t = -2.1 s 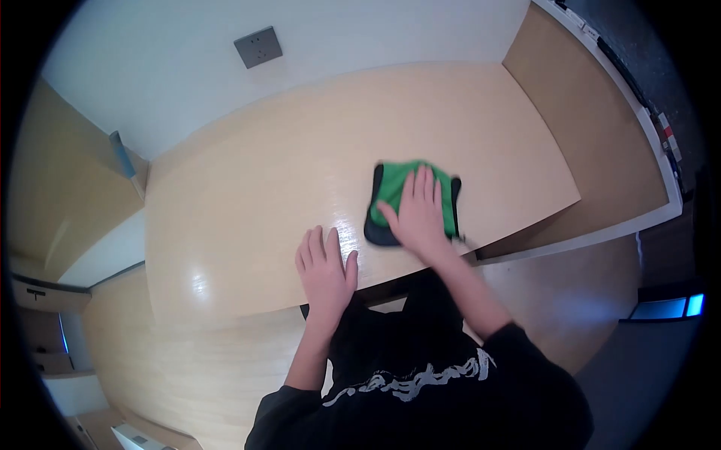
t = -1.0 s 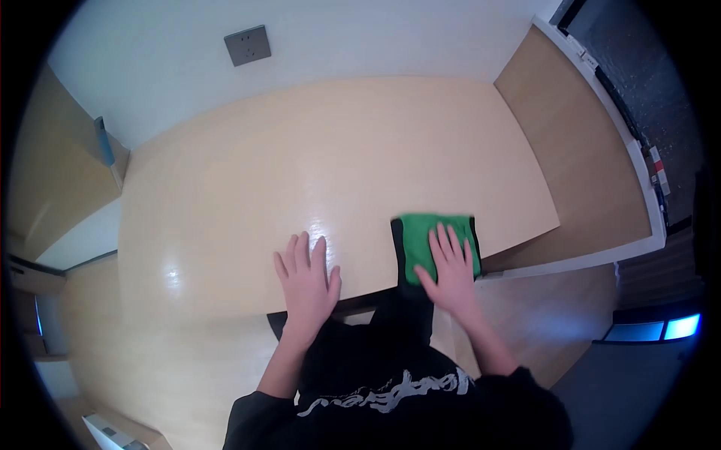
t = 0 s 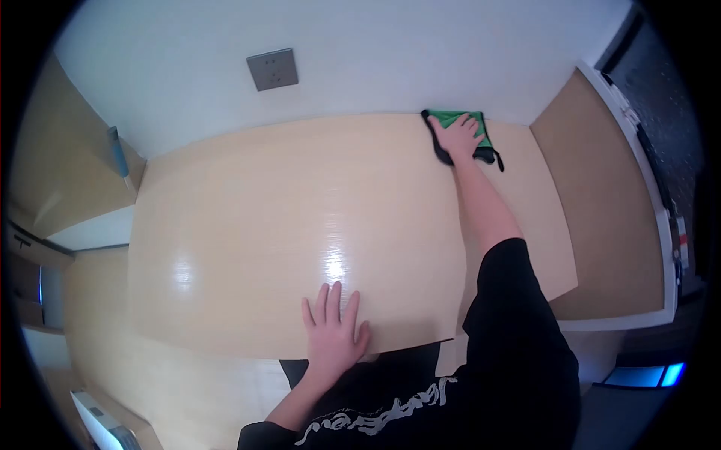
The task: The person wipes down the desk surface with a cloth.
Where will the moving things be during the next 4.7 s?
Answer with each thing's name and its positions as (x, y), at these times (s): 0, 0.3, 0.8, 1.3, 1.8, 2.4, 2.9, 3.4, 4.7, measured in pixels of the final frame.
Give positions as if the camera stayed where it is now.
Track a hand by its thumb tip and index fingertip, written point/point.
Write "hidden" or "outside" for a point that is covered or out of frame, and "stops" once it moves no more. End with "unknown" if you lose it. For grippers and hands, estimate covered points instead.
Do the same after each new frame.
green cloth with black trim: (457, 136) (474, 234) (499, 270) (503, 140) (516, 226) (535, 244) (523, 143) (552, 224) (484, 141)
left hand: (362, 324)/(354, 295) (365, 322)/(356, 294) (417, 330)/(409, 292) (412, 316)/(399, 281) (410, 315)/(402, 284) (419, 316)/(405, 284) stops
right hand: (430, 117)/(470, 114) (444, 229)/(476, 200) (469, 268)/(509, 240) (480, 120)/(511, 121) (492, 220)/(520, 196) (514, 233)/(543, 216) (504, 128)/(528, 123) (537, 216)/(555, 199) (460, 121)/(494, 119)

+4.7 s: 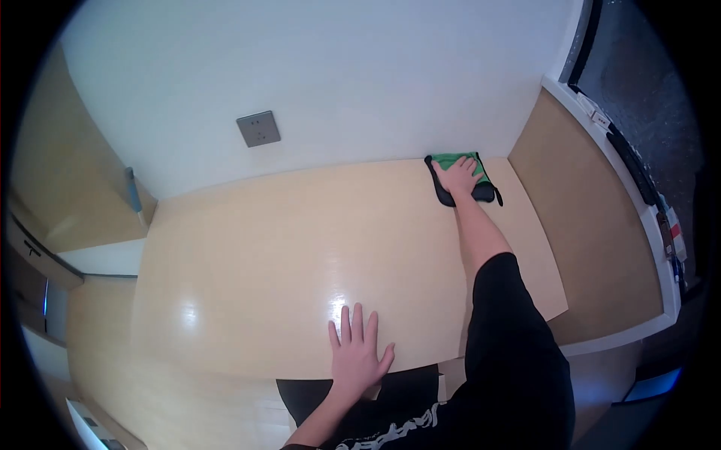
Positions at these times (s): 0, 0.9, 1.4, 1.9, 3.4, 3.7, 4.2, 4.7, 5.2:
green cloth with black trim: (460, 178) (439, 313) (401, 182) (389, 283) (350, 294) (359, 353) (326, 222) (316, 217) (314, 306)
left hand: (389, 344)/(371, 314) (340, 349)/(333, 326) (337, 348)/(331, 328) (331, 346)/(328, 331) (296, 345)/(283, 327) (295, 345)/(283, 327) (296, 345)/(282, 327) (294, 344)/(280, 327) (296, 338)/(294, 325)
right hand: (434, 162)/(468, 155) (408, 334)/(416, 288) (372, 168)/(407, 157) (356, 281)/(378, 250) (325, 302)/(337, 267) (337, 376)/(342, 340) (300, 232)/(316, 203) (294, 225)/(312, 197) (352, 311)/(347, 299)

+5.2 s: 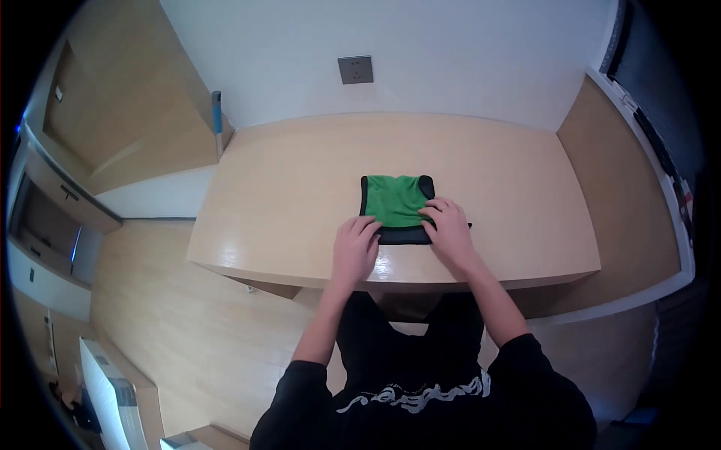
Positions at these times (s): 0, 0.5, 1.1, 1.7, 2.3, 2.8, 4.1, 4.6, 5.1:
green cloth with black trim: (398, 209) (401, 210) (401, 209) (394, 154) (396, 180) (378, 256) (364, 232) (356, 240) (352, 137)
left hand: (376, 238)/(378, 224) (366, 225)/(365, 223) (414, 216)/(397, 191) (419, 151)/(396, 132) (420, 181)/(406, 155) (402, 267)/(381, 235) (385, 238)/(372, 207) (376, 234)/(346, 207) (369, 123)/(339, 118)
right hand: (429, 219)/(426, 208) (433, 226)/(436, 225) (433, 191)/(435, 180) (469, 173)/(471, 164) (468, 173)/(470, 165) (467, 173)/(469, 164) (468, 170)/(469, 162) stops

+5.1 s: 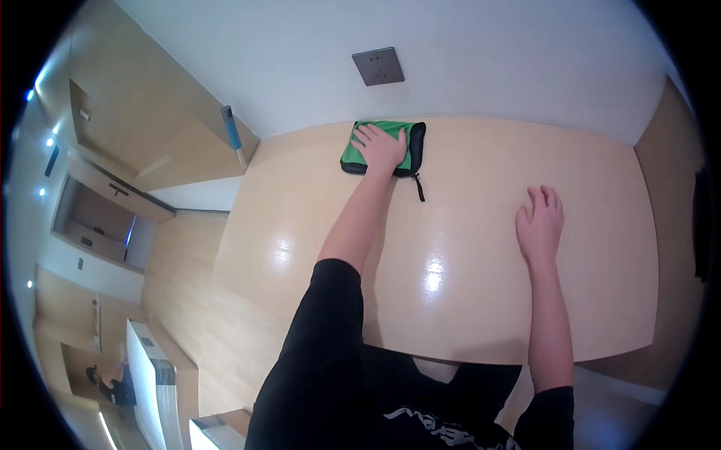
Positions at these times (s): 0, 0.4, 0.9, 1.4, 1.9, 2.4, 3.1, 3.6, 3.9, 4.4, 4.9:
green cloth with black trim: (383, 148) (386, 164) (337, 310) (361, 196) (368, 142) (322, 285) (336, 233) (347, 149) (348, 163) (308, 294) (313, 219)
left hand: (402, 131)/(366, 124) (405, 149)/(374, 134) (361, 319)/(331, 288) (383, 181)/(349, 166) (379, 128)/(348, 124) (341, 281)/(315, 250) (357, 220)/(329, 195) (360, 131)/(332, 127) (365, 150)/(341, 135) (330, 296)/(302, 269) (330, 205)/(304, 188)

